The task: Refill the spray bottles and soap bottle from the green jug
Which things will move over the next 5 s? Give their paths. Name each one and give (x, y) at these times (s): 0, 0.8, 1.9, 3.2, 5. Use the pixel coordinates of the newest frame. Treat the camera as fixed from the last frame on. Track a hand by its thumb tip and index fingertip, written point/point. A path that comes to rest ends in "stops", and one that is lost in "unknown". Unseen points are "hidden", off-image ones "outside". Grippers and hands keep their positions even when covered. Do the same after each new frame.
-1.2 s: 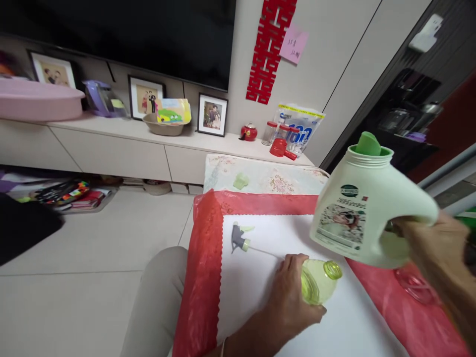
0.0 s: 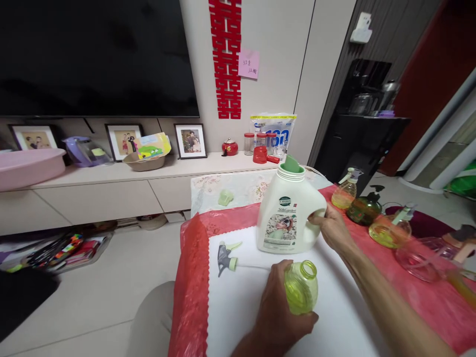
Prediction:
pale green detergent jug: (287, 212) (303, 221) stops
yellow-green ribbed spray bottle: (301, 288) (306, 291) (301, 299) (305, 298) (305, 298)
grey and green trigger spray head: (225, 258) (225, 258) (225, 258) (201, 269) hidden
left hand: (311, 323)/(294, 265) (317, 328)/(297, 267) (305, 345)/(293, 274) (215, 272)/(212, 262) (295, 288)/(291, 267)
right hand: (307, 207)/(307, 210) (345, 234)/(342, 214) (312, 293)/(299, 268) (367, 265)/(356, 240) unknown

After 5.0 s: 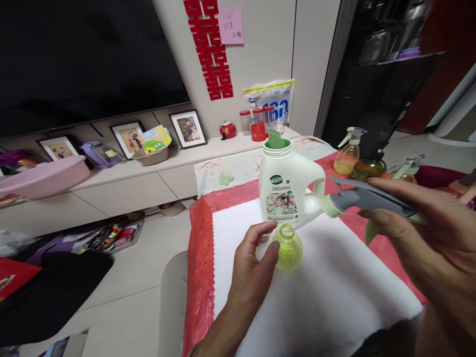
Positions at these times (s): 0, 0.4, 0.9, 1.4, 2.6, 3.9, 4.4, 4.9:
grey and green trigger spray head: hidden (301, 213) (293, 221) (294, 223) (292, 232) (282, 229) (281, 227) (280, 226)
left hand: (276, 242)/(275, 226) (285, 244)/(285, 224) (293, 241)/(286, 221) (291, 235)/(289, 221) (282, 237)/(275, 223) (285, 232)/(289, 220) (285, 233)/(283, 217) (280, 235)/(285, 224)

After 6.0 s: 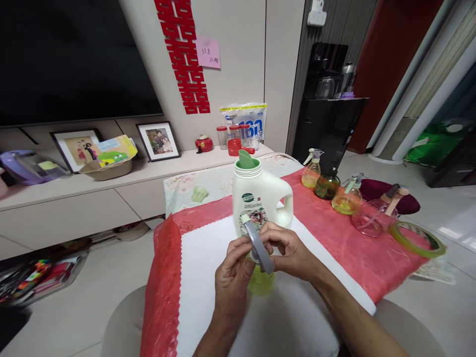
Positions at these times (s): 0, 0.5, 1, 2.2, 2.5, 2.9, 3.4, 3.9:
yellow-green ribbed spray bottle: (261, 279) (261, 279) (262, 279) (260, 273) (268, 276) (276, 278) (267, 265) (281, 271)
grey and green trigger spray head: (257, 245) (257, 245) (257, 245) (263, 245) (280, 240) (296, 230) (287, 221) (294, 217)
left hand: (251, 258)/(253, 246) (252, 260)/(254, 247) (251, 259)/(254, 246) (272, 291)/(263, 248) unknown
right hand: (258, 267)/(252, 250) (259, 266)/(253, 258) (256, 266)/(256, 255) (260, 267)/(260, 260) (275, 267)/(267, 253) (299, 269)/(274, 247) (277, 287)/(257, 236) (294, 290)/(265, 242)

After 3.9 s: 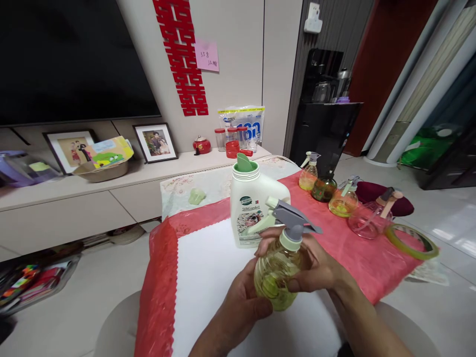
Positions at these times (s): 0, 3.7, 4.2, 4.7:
yellow-green ribbed spray bottle: (279, 275) hidden (382, 244) (382, 244)
grey and green trigger spray head: (292, 220) hidden (408, 218) (408, 218)

